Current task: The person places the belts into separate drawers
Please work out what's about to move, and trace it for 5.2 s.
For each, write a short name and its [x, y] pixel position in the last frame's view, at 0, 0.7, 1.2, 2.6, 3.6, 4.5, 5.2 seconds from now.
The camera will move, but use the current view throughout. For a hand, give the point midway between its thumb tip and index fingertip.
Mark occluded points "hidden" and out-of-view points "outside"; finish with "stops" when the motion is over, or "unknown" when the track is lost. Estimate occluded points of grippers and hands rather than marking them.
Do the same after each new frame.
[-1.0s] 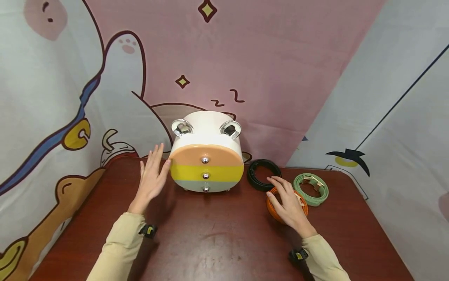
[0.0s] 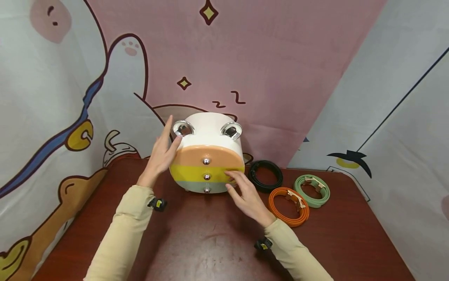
peach drawer with silver knob: [207, 157] [207, 157] [207, 157] [205, 161] [204, 168] [204, 173] [204, 174]
left hand: [181, 126] [188, 124] [189, 128] stops
right hand: [230, 179] [215, 170] [209, 165] [209, 171] [209, 181] [207, 189] [204, 192]

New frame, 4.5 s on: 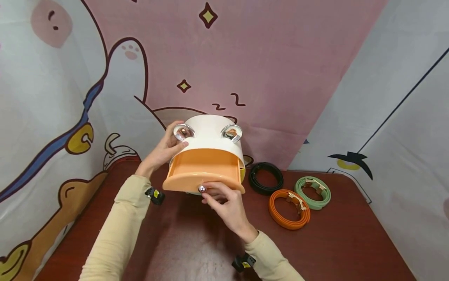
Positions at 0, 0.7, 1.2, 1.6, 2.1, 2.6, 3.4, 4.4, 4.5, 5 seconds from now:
right hand: [207, 192] [204, 195] [203, 200] [205, 206] [212, 207] [230, 213] [256, 213] [287, 206] [290, 205] [302, 204]

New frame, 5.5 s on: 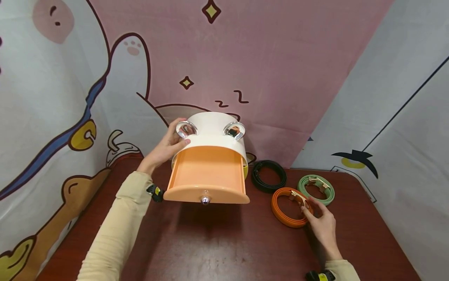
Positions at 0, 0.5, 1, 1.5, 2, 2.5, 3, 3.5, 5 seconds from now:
coiled orange belt: [292, 207] [292, 207] [291, 207] [291, 208] [290, 208] [289, 207] [287, 204] [286, 200] [279, 185]
right hand: [312, 202] [312, 205] [309, 202] [309, 201] [309, 200] [309, 198] [306, 196] [306, 192] [299, 172]

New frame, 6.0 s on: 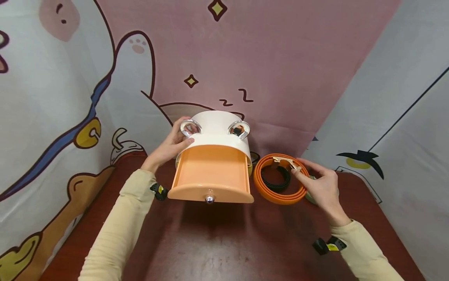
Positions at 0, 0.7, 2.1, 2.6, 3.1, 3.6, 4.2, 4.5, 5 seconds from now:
coiled orange belt: [281, 179] [272, 173] [245, 170] [234, 169] [225, 166] [221, 170] [218, 171] stops
right hand: [301, 165] [290, 159] [261, 156] [250, 156] [245, 155] [239, 157] [235, 158] [234, 159] [238, 161]

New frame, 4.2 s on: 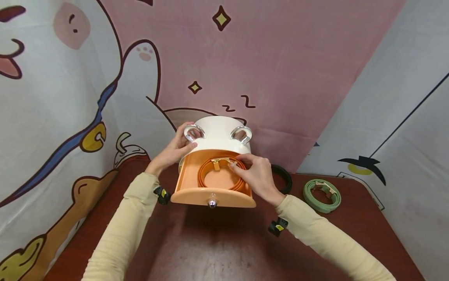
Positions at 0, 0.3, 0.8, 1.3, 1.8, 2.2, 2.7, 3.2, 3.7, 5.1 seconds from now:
right hand: [237, 162] [236, 163] [241, 165] [246, 170] [249, 175] [250, 178] [249, 192] [241, 209] [229, 220] [214, 215]

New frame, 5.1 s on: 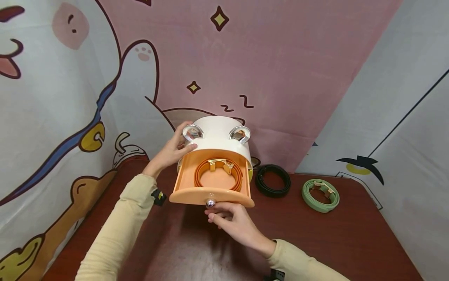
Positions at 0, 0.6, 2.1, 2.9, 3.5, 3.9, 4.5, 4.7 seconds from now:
peach drawer with silver knob: [212, 183] [212, 182] [213, 178] [213, 175] [213, 173] [213, 171] [214, 167] [214, 165]
right hand: [212, 214] [211, 207] [212, 194] [213, 187] [214, 183] [214, 181] [215, 176] [215, 174]

